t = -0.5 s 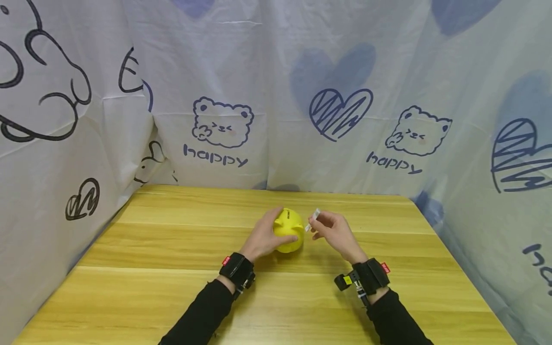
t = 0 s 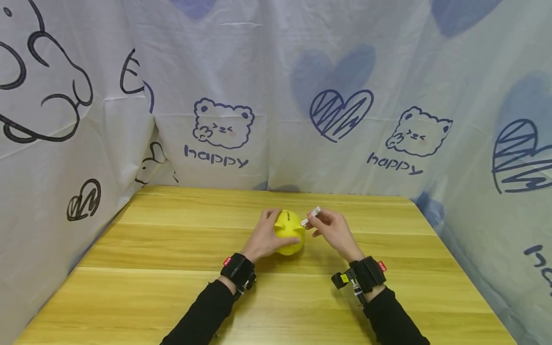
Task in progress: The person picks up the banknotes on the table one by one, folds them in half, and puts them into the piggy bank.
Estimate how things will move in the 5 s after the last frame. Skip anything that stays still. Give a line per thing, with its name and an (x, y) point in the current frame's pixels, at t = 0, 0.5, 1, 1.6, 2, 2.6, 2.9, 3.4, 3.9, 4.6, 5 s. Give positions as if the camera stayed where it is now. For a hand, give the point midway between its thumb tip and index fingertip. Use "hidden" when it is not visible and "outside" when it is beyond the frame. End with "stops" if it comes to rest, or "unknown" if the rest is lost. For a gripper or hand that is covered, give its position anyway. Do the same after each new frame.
folded banknote: (310, 216) (306, 215) (304, 213) (297, 211) (292, 209) (287, 208) (288, 209) (288, 211) stops
right hand: (304, 215) (299, 214) (297, 213) (291, 212) (287, 210) (282, 210) (283, 211) (284, 214) (282, 209) stops

